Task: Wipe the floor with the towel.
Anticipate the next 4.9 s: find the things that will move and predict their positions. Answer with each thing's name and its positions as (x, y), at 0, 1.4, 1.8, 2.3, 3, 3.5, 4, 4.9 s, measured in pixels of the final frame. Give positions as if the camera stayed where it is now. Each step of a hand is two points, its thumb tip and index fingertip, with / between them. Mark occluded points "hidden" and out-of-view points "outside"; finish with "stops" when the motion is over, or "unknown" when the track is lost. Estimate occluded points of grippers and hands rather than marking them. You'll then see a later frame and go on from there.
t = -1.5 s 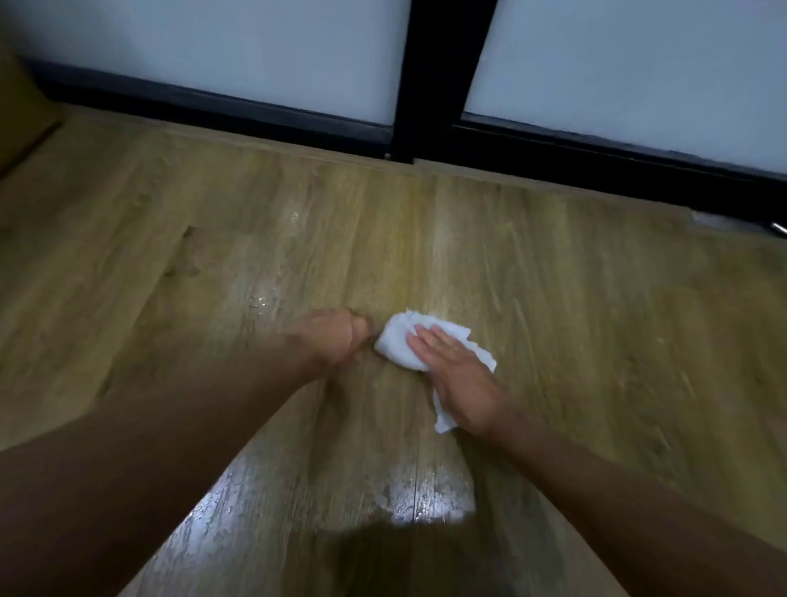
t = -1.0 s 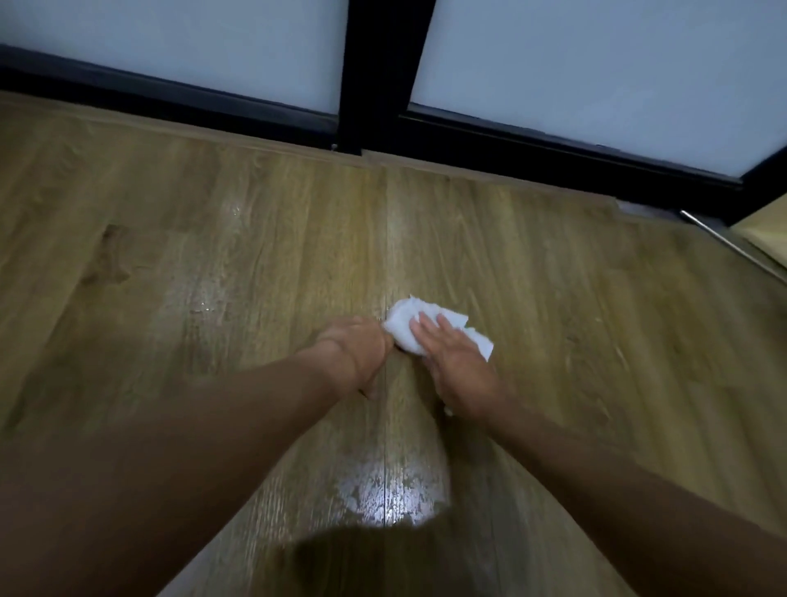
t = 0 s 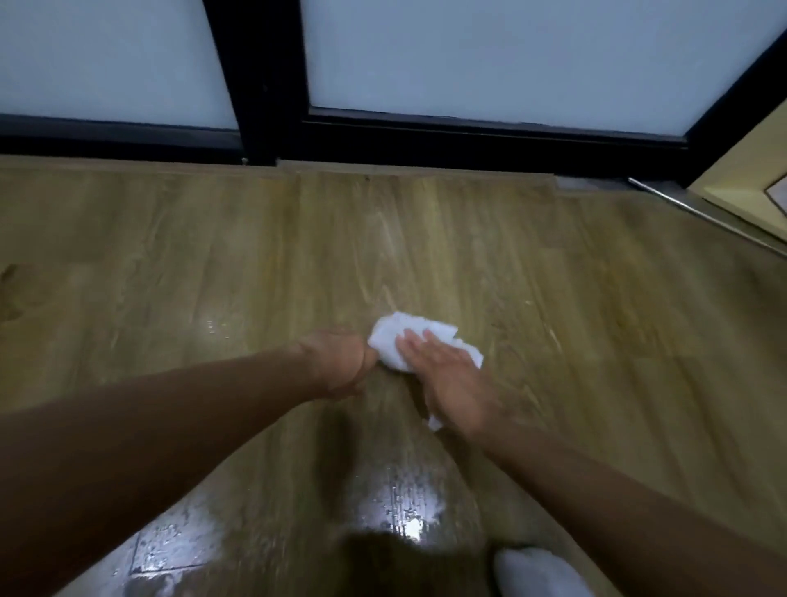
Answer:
white towel: (423, 347) (550, 313) (592, 309) (631, 310) (627, 335) (702, 333) (715, 363) (750, 331)
left hand: (371, 380)/(367, 359) (454, 390)/(505, 323) (461, 396)/(512, 318) (523, 392)/(538, 312) (568, 357)/(575, 303) (569, 352)/(582, 306) (624, 364)/(637, 340) (676, 377)/(685, 345)
right hand: (412, 371)/(411, 324) (537, 321)/(540, 283) (581, 305)/(596, 278) (625, 312)/(629, 282) (624, 347)/(623, 309) (683, 329)/(707, 308) (706, 369)/(713, 339) (746, 325)/(767, 311)

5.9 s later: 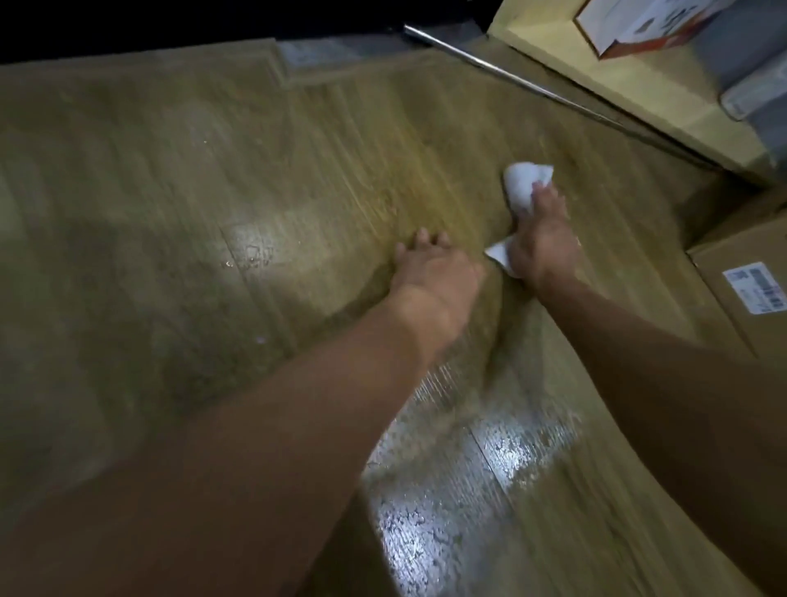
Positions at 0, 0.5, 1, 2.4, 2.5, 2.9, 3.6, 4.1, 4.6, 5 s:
white towel: (525, 213) (399, 208) (308, 211) (36, 275) (57, 295) outside outside outside outside outside
left hand: (455, 306)/(462, 256) (358, 361)/(357, 254) (249, 379)/(228, 270) (37, 401)/outside outside outside outside outside outside unknown
right hand: (519, 234)/(536, 188) (388, 215)/(398, 168) (297, 215)/(293, 174) outside (55, 314)/outside outside outside outside outside unknown

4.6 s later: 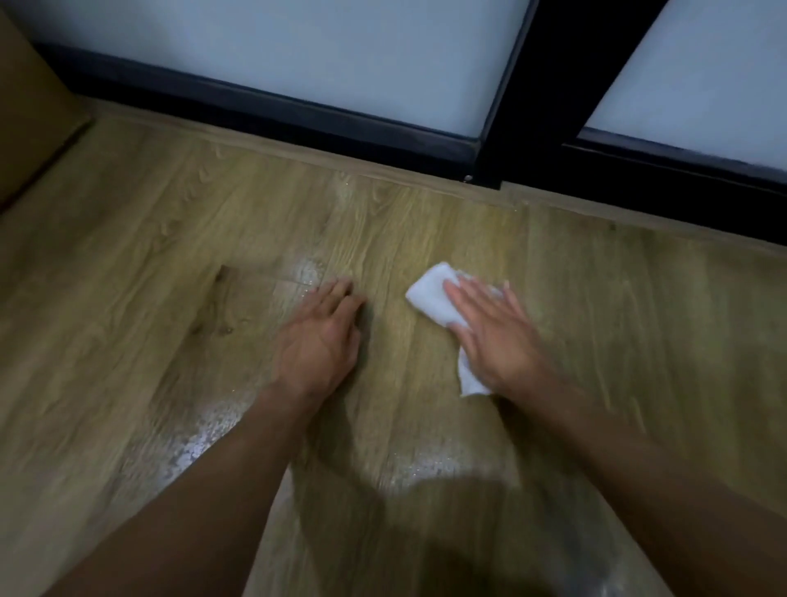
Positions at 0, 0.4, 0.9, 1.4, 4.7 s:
white towel: (460, 315) (370, 340) (307, 325) (262, 310) (223, 212)
left hand: (350, 324)/(354, 300) (282, 299)/(278, 278) (231, 287)/(226, 269) (199, 278)/(208, 267) (149, 174)/(148, 153)
right hand: (456, 316)/(452, 278) (354, 359)/(345, 310) (306, 341)/(274, 301) (241, 350)/(225, 328) (191, 190)/(171, 186)

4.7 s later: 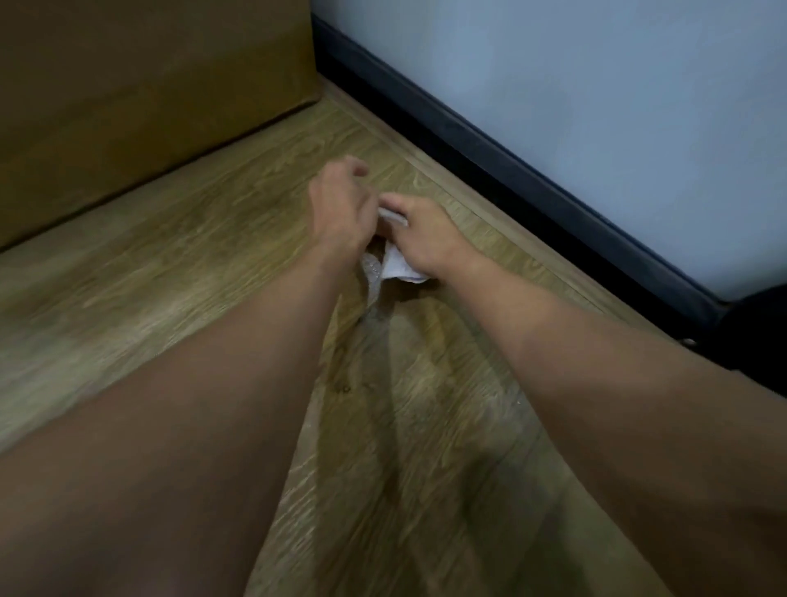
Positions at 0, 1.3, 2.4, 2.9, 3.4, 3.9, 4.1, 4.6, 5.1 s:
white towel: (395, 250) (505, 294) (622, 394) (668, 432) (743, 454) (775, 447) (774, 562) outside outside
left hand: (350, 186)/(359, 163) (493, 315)/(492, 269) (597, 430)/(608, 373) (647, 441)/(670, 397) (749, 479)/(755, 436) (764, 459)/(757, 431) (754, 580)/outside outside outside
right hand: (378, 216)/(360, 202) (523, 330)/(511, 297) (622, 446)/(628, 396) (674, 472)/(666, 427) (750, 503)/(743, 452) outside/(778, 442) outside/(780, 575) outside outside

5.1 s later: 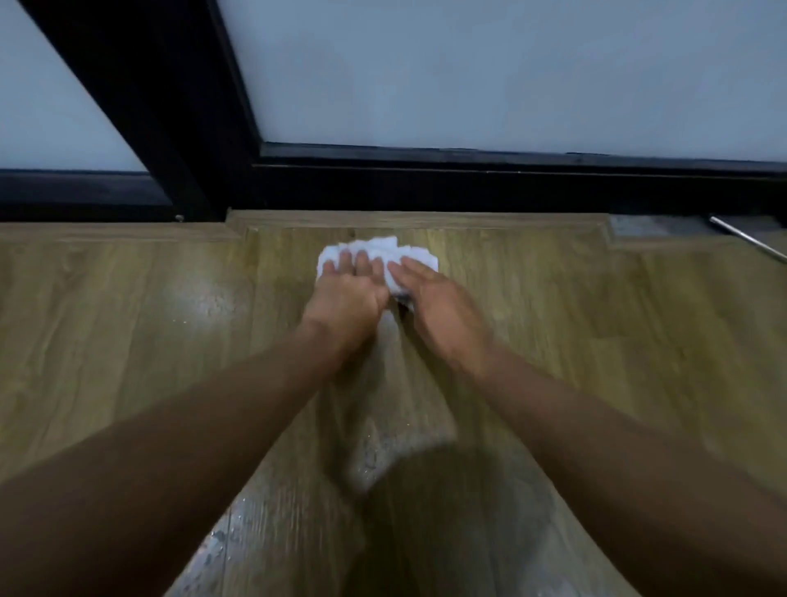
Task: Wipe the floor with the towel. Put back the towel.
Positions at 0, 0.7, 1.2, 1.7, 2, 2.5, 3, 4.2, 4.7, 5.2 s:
white towel: (380, 263) (467, 302) (508, 312) (559, 319) (591, 268) (609, 391) (490, 499) hidden hidden hidden
left hand: (365, 285)/(371, 246) (454, 322)/(463, 284) (490, 330)/(504, 295) (553, 341)/(555, 306) (576, 285)/(587, 259) (607, 419)/(609, 394) (434, 483)/(431, 424) unknown
right hand: (410, 293)/(394, 260) (486, 349)/(480, 308) (520, 354)/(517, 316) (561, 370)/(563, 333) (619, 303)/(606, 269) (613, 436)/(629, 407) (530, 513)/(509, 449) unknown

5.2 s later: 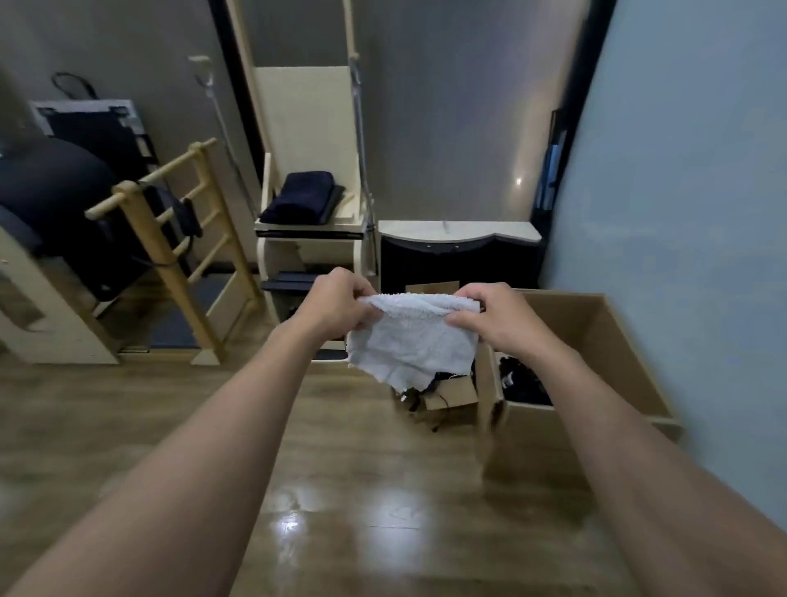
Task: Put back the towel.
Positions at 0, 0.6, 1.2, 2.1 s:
white towel: (413, 338) (294, 234) (285, 179) (301, 181)
left hand: (376, 313)/(377, 313) (271, 219)/(271, 217) (268, 169)/(269, 168) (283, 176)/(287, 176)
right hand: (444, 314)/(445, 311) (319, 212)/(313, 210) (302, 162)/(299, 161) (317, 174)/(315, 174)

